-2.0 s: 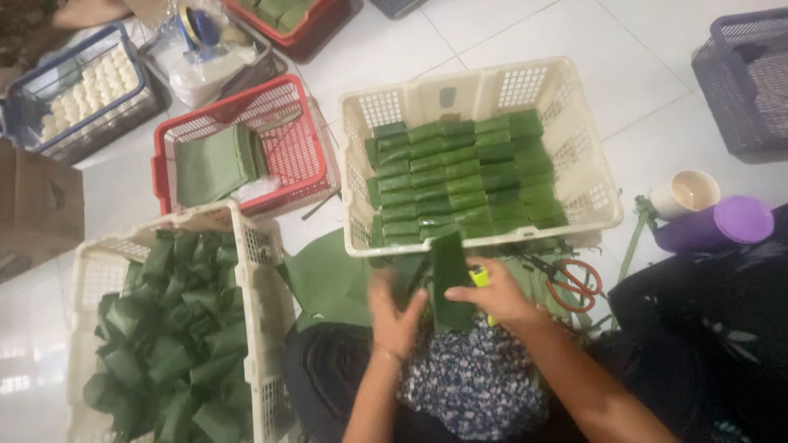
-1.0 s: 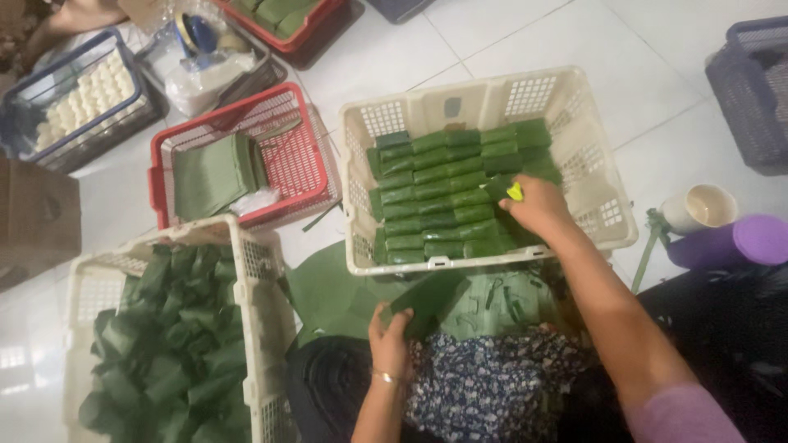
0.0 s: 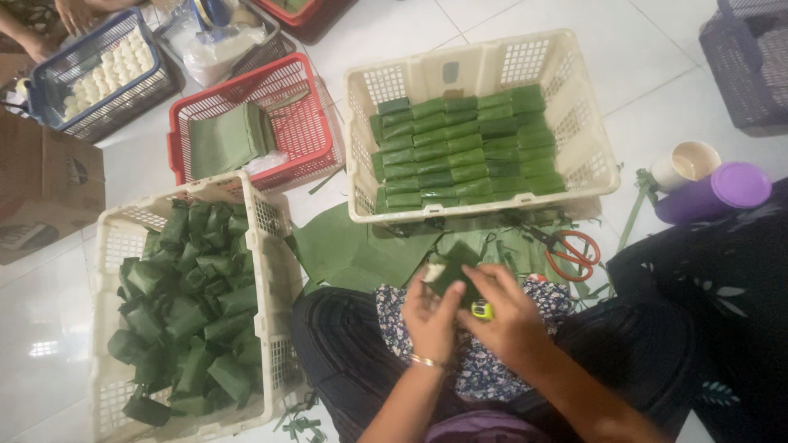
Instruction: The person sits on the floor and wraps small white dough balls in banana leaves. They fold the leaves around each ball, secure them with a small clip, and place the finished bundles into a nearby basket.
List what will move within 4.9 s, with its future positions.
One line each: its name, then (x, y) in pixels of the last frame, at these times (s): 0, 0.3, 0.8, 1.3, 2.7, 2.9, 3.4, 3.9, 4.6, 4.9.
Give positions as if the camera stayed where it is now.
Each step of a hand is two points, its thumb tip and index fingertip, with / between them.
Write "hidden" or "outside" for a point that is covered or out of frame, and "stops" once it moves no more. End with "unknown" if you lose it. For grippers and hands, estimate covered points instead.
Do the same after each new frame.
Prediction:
yellow-green stapler: (481, 310) (476, 313) (533, 275) (552, 270) (560, 270) (528, 278) (491, 279) (487, 284) (502, 295) (522, 271)
banana-leaf dough parcel: (448, 271) (447, 298) (498, 263) (526, 258) (535, 254) (490, 262) (464, 277) (459, 272) (467, 281) (467, 297)
dark green banana leaf strip: (456, 271) (449, 301) (498, 267) (526, 260) (535, 257) (489, 264) hidden hidden hidden hidden
wide banana leaf sheet: hidden (480, 252) (480, 252) (480, 252) (448, 258) (453, 267) (456, 258) (453, 250) (467, 281) (467, 297)
left hand: (457, 288)/(437, 261) (458, 306)/(446, 284) (468, 251)/(458, 248) (468, 260)/(439, 248) (452, 248)/(449, 242) (434, 264)/(454, 240) (447, 258)/(448, 242) (446, 266)/(452, 243) (466, 275)/(464, 258) (467, 293)/(439, 250)
right hand: (463, 311)/(470, 276) (450, 318)/(456, 294) (502, 271)/(505, 258) (524, 253)/(533, 250) (532, 251)/(544, 236) (497, 264)/(506, 247) (465, 277)/(468, 268) (458, 285)/(463, 249) (472, 295)/(479, 262) (492, 267)/(487, 246)

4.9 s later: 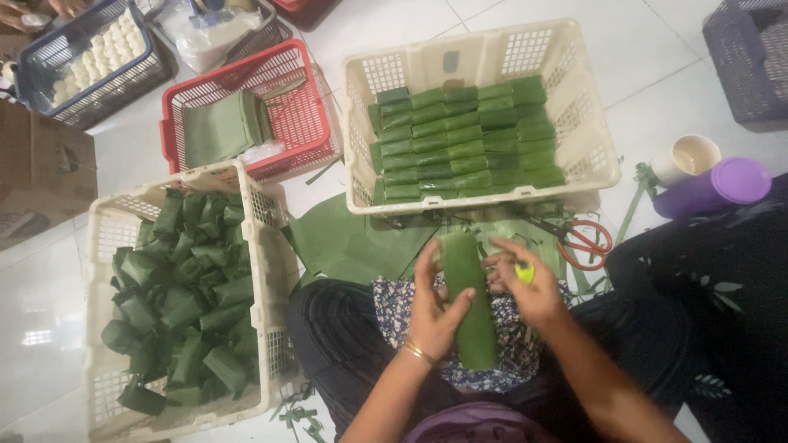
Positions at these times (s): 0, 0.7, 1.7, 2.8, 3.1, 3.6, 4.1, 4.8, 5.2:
yellow-green stapler: (524, 273) (522, 257) (496, 275) (522, 261) (499, 239) (508, 246) (474, 283) (537, 313) (528, 306)
banana-leaf dough parcel: (469, 299) (478, 329) (474, 322) (462, 263) (461, 282) (472, 311) (463, 301) (478, 310) (495, 318)
wide banana leaf sheet: (469, 299) (478, 329) (474, 322) (462, 263) (461, 282) (472, 311) (463, 301) (478, 311) (495, 318)
left hand: (469, 295)/(441, 251) (479, 317)/(461, 275) (476, 300)/(463, 268) (433, 283)/(423, 253) (460, 278)/(455, 254) (444, 272)/(470, 273) (425, 261)/(451, 261) (460, 276)/(467, 273) (482, 278)/(493, 280)
right hand: (495, 268)/(489, 246) (497, 286)/(486, 280) (466, 271)/(469, 265) (485, 256)/(478, 244) (466, 253)/(464, 241) (490, 277)/(480, 271) (461, 287)/(449, 265) (496, 304)/(489, 296) (506, 276)/(511, 295)

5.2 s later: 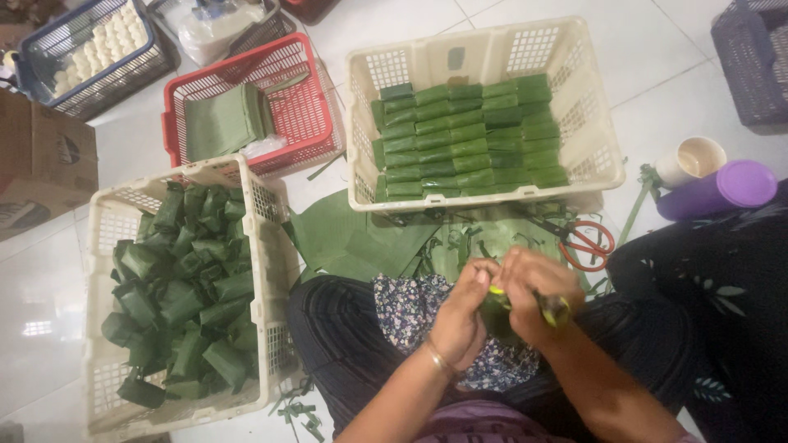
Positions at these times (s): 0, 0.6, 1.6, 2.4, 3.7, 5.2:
yellow-green stapler: (532, 304) (522, 228) (467, 247) (498, 268) (532, 189) (502, 275)
banana-leaf dough parcel: (497, 315) (190, 289) (136, 330) stops
wide banana leaf sheet: (497, 315) (185, 285) hidden hidden hidden hidden
dark green banana leaf strip: hidden hidden (418, 258) (456, 246) (429, 229) (472, 275)
banana-leaf dough parcel: hidden hidden hidden hidden (492, 171) (472, 273)
left hand: (485, 275)/(496, 277) (274, 272)/(296, 257) (401, 259)/(410, 245) (458, 251)/(463, 260) (406, 230)/(408, 207) (462, 262)/(454, 254)
right hand: (509, 273)/(514, 292) (495, 222)/(492, 217) (459, 254)/(458, 244) (466, 305)/(452, 295) (507, 176)/(511, 166) (475, 285)/(479, 268)

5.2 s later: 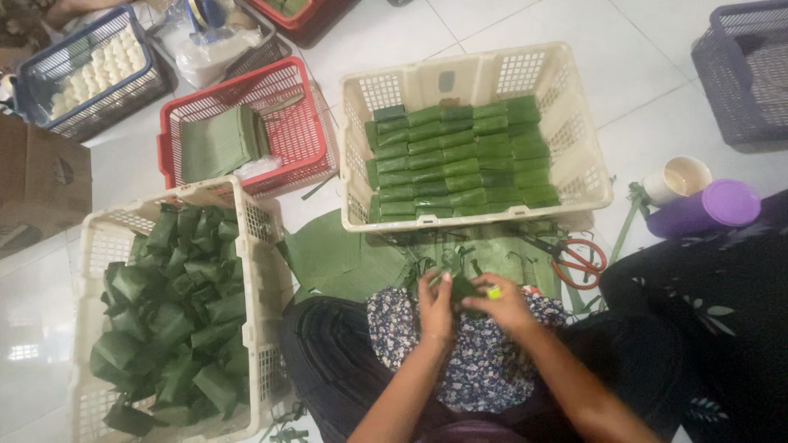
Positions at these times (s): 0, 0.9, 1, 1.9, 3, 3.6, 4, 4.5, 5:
yellow-green stapler: (492, 293) (549, 288) (548, 288) (550, 288) (486, 298) (493, 296) (492, 300) (516, 309) (508, 268)
dark green banana leaf strip: (463, 293) (525, 265) (525, 264) (537, 252) hidden hidden hidden hidden hidden
banana-leaf dough parcel: (463, 290) (525, 262) (525, 262) (537, 250) (463, 292) (454, 278) (457, 276) (464, 309) (471, 325)
wide banana leaf sheet: (492, 261) (492, 261) (492, 261) (481, 270) (463, 277) (452, 263) (459, 280) (465, 314) (473, 330)
left hand: (452, 280)/(445, 272) (447, 271)/(441, 273) (444, 270)/(442, 270) (454, 267)/(446, 261) (443, 272)/(447, 249) (461, 281)/(443, 249) (457, 281)/(453, 260) (467, 302)/(448, 272) (478, 317)/(462, 278)
right hand: (466, 303)/(470, 285) (526, 264)/(531, 260) (525, 264)/(531, 260) (536, 245)/(541, 248) (459, 297)/(466, 282) (467, 290)/(468, 263) (464, 299)/(470, 264) (483, 305)/(487, 271) (477, 280)/(476, 268)

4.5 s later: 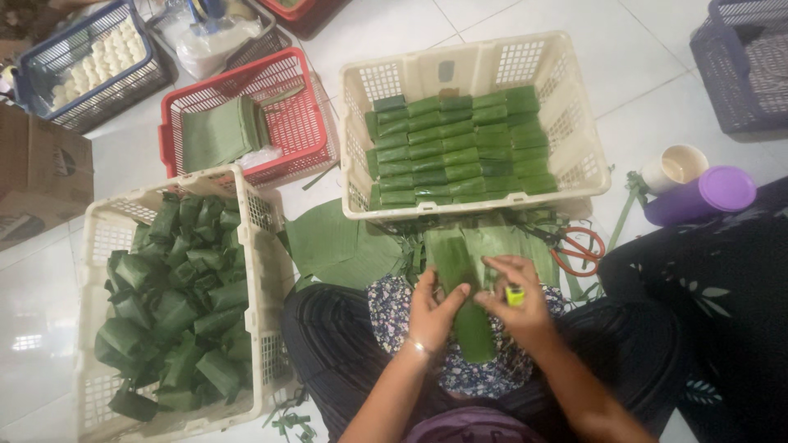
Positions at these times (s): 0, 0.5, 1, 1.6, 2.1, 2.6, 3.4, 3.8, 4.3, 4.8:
yellow-green stapler: (515, 295) (506, 255) (514, 256) (486, 274) (509, 257) (506, 235) (487, 247) (511, 243) (475, 287) (487, 297)
banana-leaf dough parcel: (463, 295) (470, 311) (474, 308) (472, 307) (476, 296) (461, 271) (466, 289) (473, 305) stops
wide banana leaf sheet: (463, 295) (470, 311) (473, 308) (472, 307) (476, 297) (461, 272) (466, 289) (473, 305) stops
left hand: (466, 288)/(448, 260) (476, 302)/(461, 264) (477, 300)/(452, 259) (481, 294)/(468, 252) (488, 281)/(478, 247) (447, 259)/(430, 236) (446, 260)/(463, 257) (447, 264)/(474, 268) (430, 257)/(455, 261) (457, 269)/(462, 263)
right hand: (482, 292)/(485, 259) (476, 267)/(475, 255) (482, 263)/(475, 256) (477, 272)/(466, 249) (517, 237)/(498, 245) (477, 234)/(471, 223) (463, 259)/(462, 243) (479, 261)/(473, 256) (468, 283)/(451, 264) (469, 296)/(461, 279)

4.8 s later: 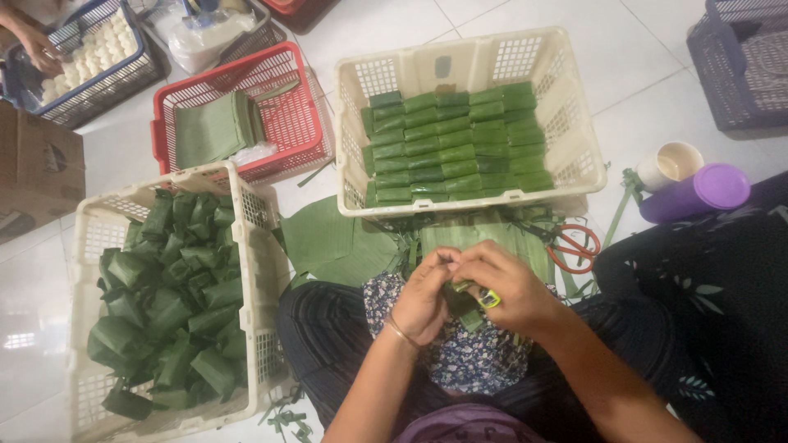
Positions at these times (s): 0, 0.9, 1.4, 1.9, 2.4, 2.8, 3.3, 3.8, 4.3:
yellow-green stapler: (483, 295) (518, 229) (563, 240) (520, 293) (513, 295) (512, 288) (512, 279) (566, 246) (565, 252)
red-handled scissors: (559, 240) (559, 240) (548, 247) (497, 285) (489, 287) (504, 278) (490, 268) (550, 244) (549, 246)
banana-leaf dough parcel: (463, 302) (479, 288) (448, 290) (439, 301) (436, 305) (431, 256) (434, 264) (128, 275) (126, 300)
wide banana leaf sheet: (463, 302) (479, 288) (448, 290) (439, 301) (436, 305) (431, 256) (434, 264) (128, 275) (126, 300)
left hand: (453, 267)/(458, 261) (441, 247)/(476, 248) (435, 270)/(452, 262) (441, 268)/(450, 269) (445, 271)/(456, 278) (438, 266)/(415, 237) (435, 278)/(422, 249) (232, 233)/(214, 226) (357, 238)/(353, 241)
right hand: (465, 294)/(457, 277) (495, 223)/(491, 223) (551, 249)/(560, 232) (497, 317)/(510, 287) (488, 301)/(501, 292) (500, 294)/(504, 286) (481, 284)/(487, 278) (552, 253)/(566, 242) (552, 258)/(560, 236)

